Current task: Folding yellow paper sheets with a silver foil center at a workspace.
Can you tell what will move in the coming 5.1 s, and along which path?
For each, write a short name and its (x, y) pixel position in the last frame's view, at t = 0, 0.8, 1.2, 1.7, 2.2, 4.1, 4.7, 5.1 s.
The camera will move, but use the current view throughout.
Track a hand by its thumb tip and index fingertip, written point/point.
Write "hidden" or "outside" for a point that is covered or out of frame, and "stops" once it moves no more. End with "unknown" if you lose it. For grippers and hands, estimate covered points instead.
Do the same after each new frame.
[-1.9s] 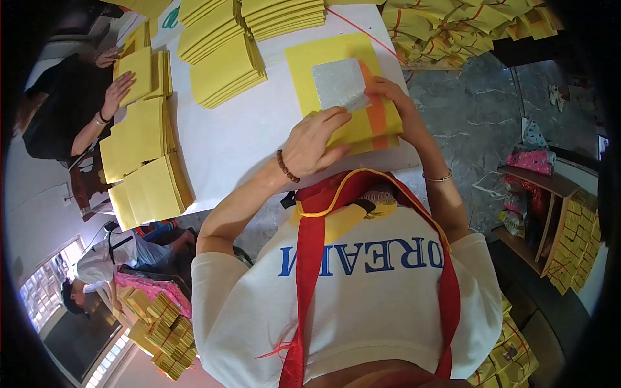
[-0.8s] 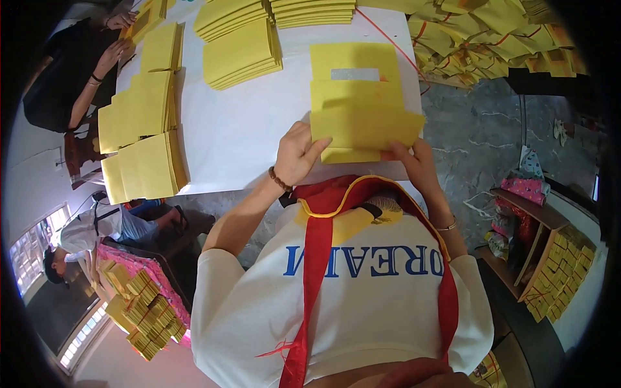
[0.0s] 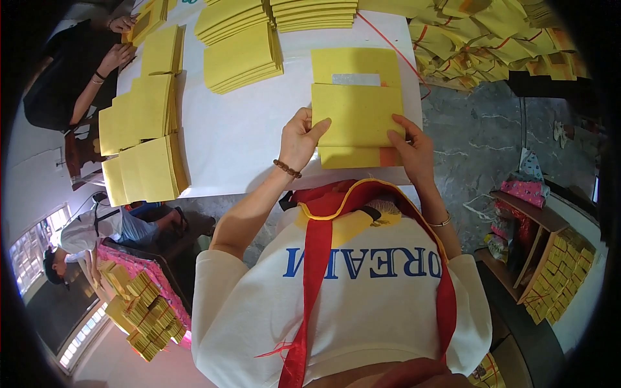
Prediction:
yellow paper sheet with silver foil: (356, 115) (357, 115) (357, 114) (356, 111) (369, 94) (240, 54) stops
stack of unfolded yellow foil sheets: (356, 80) (356, 80) (356, 80) (356, 80) (356, 80) (357, 108) stops
left hand: (326, 121)/(323, 121) (374, 136)/(374, 103) (366, 134)/(370, 103) (348, 152)/(347, 110) (341, 115)/(357, 92) (312, 103)/(314, 85) (309, 106)/(306, 87) (354, 165)/(368, 142)
right hand: (391, 132)/(393, 116) (389, 132)/(390, 118) (353, 131)/(358, 92) (344, 139)/(353, 96) (444, 86)/(438, 64) (406, 113)/(391, 106) (409, 113)/(402, 102) (419, 116)/(404, 104)

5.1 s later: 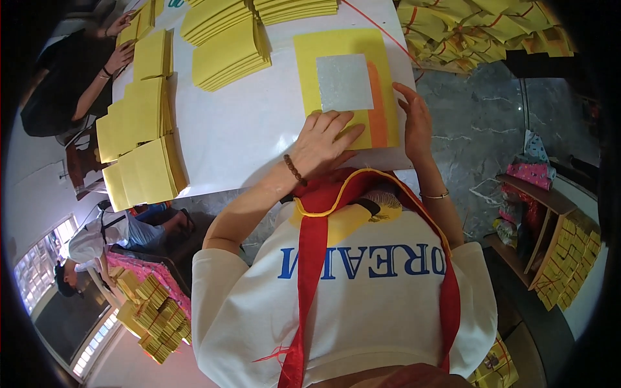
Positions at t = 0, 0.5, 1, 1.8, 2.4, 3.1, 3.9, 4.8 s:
yellow paper sheet with silver foil: (344, 85) (344, 86) (345, 84) (344, 83) (344, 82) (353, 103) (349, 94) (344, 88)
left hand: (349, 153)/(361, 128) (347, 128)/(347, 123) (347, 124)/(344, 121) (342, 119)/(342, 121) (319, 140)/(324, 101) (310, 124)/(321, 108) (316, 109)/(312, 96) (354, 110)/(348, 72)
right hand: (413, 98)/(397, 87) (406, 102)/(389, 98) (408, 99)/(390, 95) (397, 106)/(388, 97) (385, 124)/(385, 110) (387, 124)/(382, 112) (382, 112)/(386, 86) (380, 112)/(386, 88)

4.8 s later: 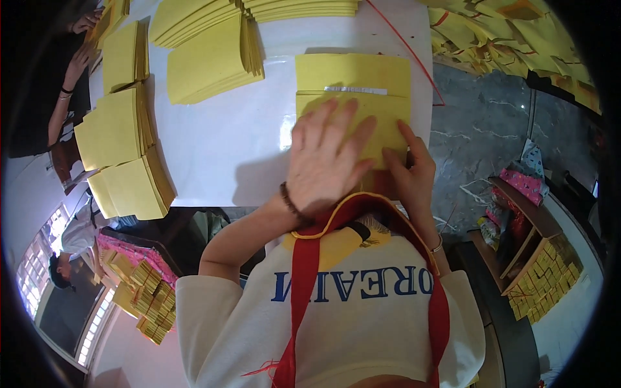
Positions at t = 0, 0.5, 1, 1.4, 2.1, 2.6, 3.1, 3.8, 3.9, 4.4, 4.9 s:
yellow paper sheet with silver foil: (353, 131) (353, 128) (355, 125) (355, 125) (217, 48) (219, 44) (208, 55) stops
yellow paper sheet with silver foil: hidden hidden hidden hidden (363, 108) (363, 108) (355, 106) (354, 98) stops
left hand: (360, 158)/(362, 117) (362, 146)/(366, 110) (334, 136)/(322, 98) (354, 143)/(369, 115) (211, 64)/(215, 42) (220, 74)/(216, 39) (337, 179)/(350, 160) (346, 180)/(347, 174) (345, 179)/(345, 175) (345, 170)/(343, 166) (345, 164)/(343, 158)
right hand: (387, 151)/(400, 123) (337, 156)/(345, 112) (335, 140)/(347, 97) (431, 110)/(435, 81) (436, 130)/(435, 117) (425, 133)/(425, 121) (408, 140)/(410, 126) (403, 137)/(400, 125) (403, 137)/(400, 124) (405, 135)/(401, 123) (396, 149)/(396, 134)

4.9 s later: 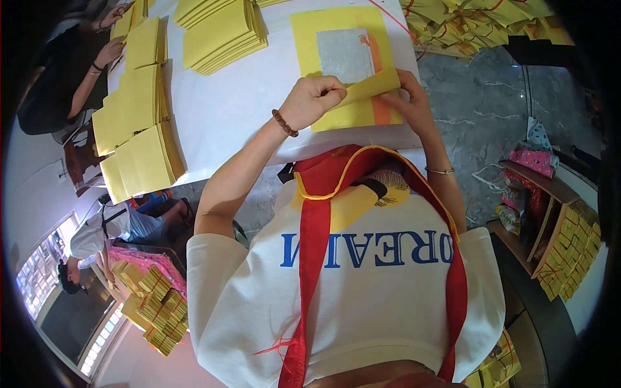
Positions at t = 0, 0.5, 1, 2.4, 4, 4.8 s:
yellow paper sheet with silver foil: (345, 60) (353, 67) (352, 89) (346, 71) (224, 27) (220, 29)
left hand: (343, 98)/(341, 98) (311, 92)/(328, 70) (322, 121)/(327, 102) (363, 94)/(358, 59) (218, 45)/(221, 29) (223, 53)/(221, 22)
right hand: (390, 88)/(387, 75) (390, 93)/(388, 78) (387, 118)/(378, 99) (374, 79)/(386, 55) (421, 68)/(416, 57) (415, 72)/(413, 62)

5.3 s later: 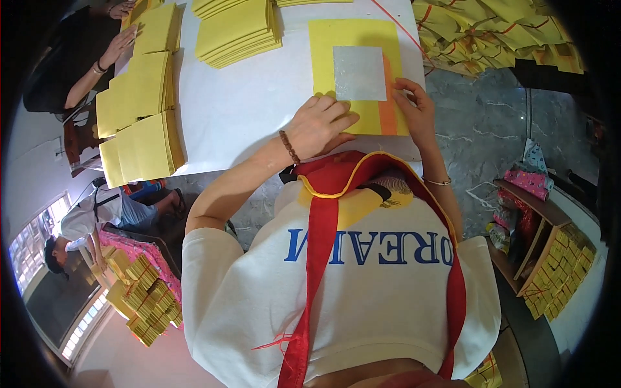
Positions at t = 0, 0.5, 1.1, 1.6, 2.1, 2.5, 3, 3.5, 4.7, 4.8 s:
yellow paper sheet with silver foil: (358, 75) (358, 74) (358, 74) (356, 71) (356, 73) (356, 72) (357, 72) (358, 73) (370, 64) (369, 66)
left hand: (349, 134)/(355, 116) (345, 109)/(343, 110) (343, 107)/(343, 108) (340, 89)/(340, 95) (347, 111)/(357, 99) (351, 140)/(364, 115) (351, 107)/(351, 99) (350, 107)/(352, 101) (334, 99)/(338, 89) (335, 98)/(339, 89)
right hand: (395, 94)/(396, 80) (405, 85)/(397, 78) (405, 85)/(397, 78) (394, 100)/(392, 88) (399, 95)/(393, 86) (399, 96)/(395, 86) (400, 94)/(394, 84) (402, 96)/(396, 86) (413, 98)/(409, 92) (411, 99)/(407, 91)

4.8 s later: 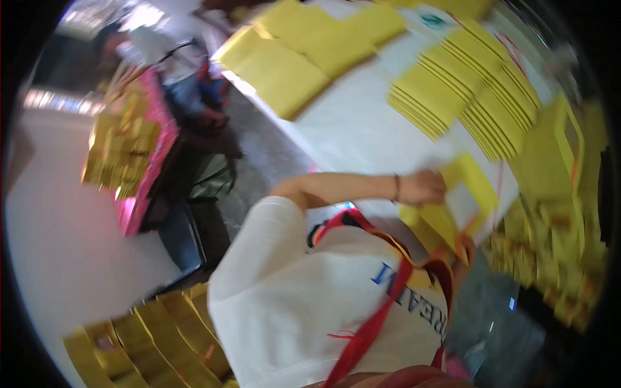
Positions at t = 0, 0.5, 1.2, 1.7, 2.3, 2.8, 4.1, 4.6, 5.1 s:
yellow paper sheet with silver foil: (457, 206) (451, 222) (453, 207) (451, 207) (450, 208) (455, 206) (439, 97) stops
left hand: (429, 204)/(437, 203) (424, 202)/(437, 207) (431, 193)/(432, 187) (430, 193)/(433, 176) (441, 193)/(454, 178) (439, 221)/(461, 210) (425, 93)/(440, 91) (413, 103)/(430, 96) (411, 104)/(439, 89)
right hand: (460, 251)/(463, 245) (452, 258)/(458, 254) (459, 234)/(472, 227) (457, 231)/(468, 224) (458, 229)/(469, 223) (452, 213)/(476, 203) (483, 248)/(488, 242) (474, 245)/(477, 239) (473, 249)/(476, 243)

